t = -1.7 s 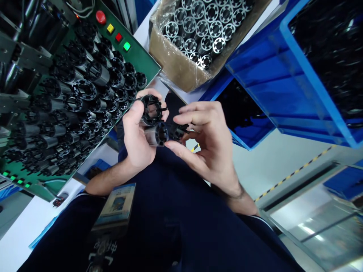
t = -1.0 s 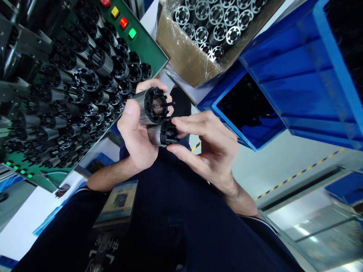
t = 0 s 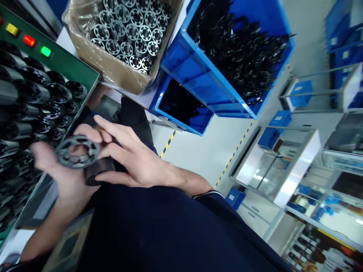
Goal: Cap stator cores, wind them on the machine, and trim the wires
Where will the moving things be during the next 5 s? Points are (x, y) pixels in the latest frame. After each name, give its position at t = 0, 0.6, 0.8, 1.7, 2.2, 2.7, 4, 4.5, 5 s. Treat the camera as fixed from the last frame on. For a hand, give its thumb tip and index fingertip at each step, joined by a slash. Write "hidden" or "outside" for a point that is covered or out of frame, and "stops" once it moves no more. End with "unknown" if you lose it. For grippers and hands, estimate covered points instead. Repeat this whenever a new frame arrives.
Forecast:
steel stator core: (78, 152) (94, 159) (90, 167) (74, 187) outside outside outside outside outside
steel stator core: (99, 171) (103, 172) (96, 179) (86, 201) outside outside outside outside outside
right hand: (98, 182)/(99, 161) (168, 112)/(166, 104) (165, 113)/(167, 105) (175, 108)/(180, 107) unknown

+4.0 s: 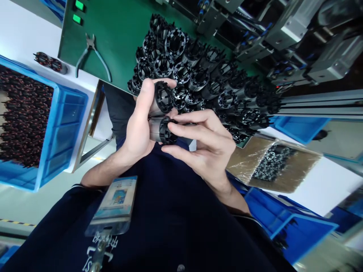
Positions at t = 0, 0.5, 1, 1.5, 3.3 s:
steel stator core: (161, 98) (161, 100) (158, 99) hidden (123, 50)
steel stator core: (160, 130) (160, 131) (157, 125) hidden (114, 48)
black plastic end cap: (168, 130) (167, 130) (158, 123) hidden hidden
blue-handled wire cutters: (92, 53) (92, 53) (92, 53) (92, 53) (181, 129)
left hand: (146, 69)/(173, 88) (145, 70)/(176, 89) (138, 78)/(160, 104) unknown
right hand: (161, 147)/(167, 126) (160, 149)/(168, 123) (160, 139)/(155, 125) (144, 134)/(119, 72) (202, 121)/(181, 123)

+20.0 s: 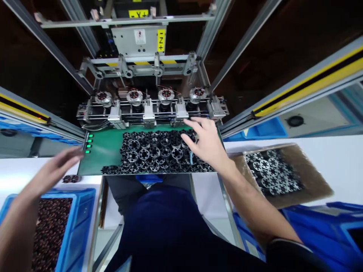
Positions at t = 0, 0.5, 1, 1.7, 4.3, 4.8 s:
copper-wound stator: (102, 96) (102, 97) (89, 88) (80, 173) (79, 169) hidden
copper-wound stator: (134, 94) (133, 97) (132, 93) (93, 166) hidden (87, 173)
copper-wound stator: (166, 93) (166, 93) (166, 93) (166, 93) (166, 92) (137, 111)
left hand: (82, 156)/(85, 147) (110, 108)/(105, 99) (103, 104)/(100, 97) (83, 180)/(86, 173) (171, 102)/(168, 96) (137, 115)/(133, 115)
right hand: (180, 134)/(180, 120) (132, 109)/(136, 107) (133, 103)/(138, 106) (94, 176)/(94, 169) unknown

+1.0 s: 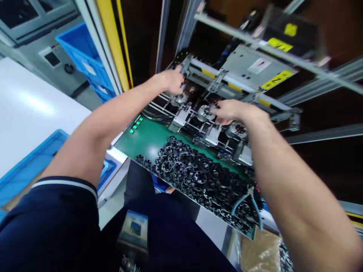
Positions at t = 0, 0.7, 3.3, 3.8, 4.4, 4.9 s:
copper-wound stator: (183, 80) (118, 145) (131, 148) hidden hidden hidden
copper-wound stator: (216, 107) (132, 146) hidden (125, 149) stops
copper-wound stator: (240, 128) (240, 128) (243, 124) (215, 130) (130, 134) (124, 139)
copper-wound stator: (276, 146) (276, 146) hidden (275, 146) (250, 137) (138, 145)
left hand: (179, 99)/(177, 90) (116, 152)/(119, 146) (241, 136)/(239, 127) (216, 135)/(205, 129) (133, 141)/(127, 138) (126, 142)/(125, 138)
right hand: (209, 117)/(209, 121) (129, 155)/(131, 148) unknown

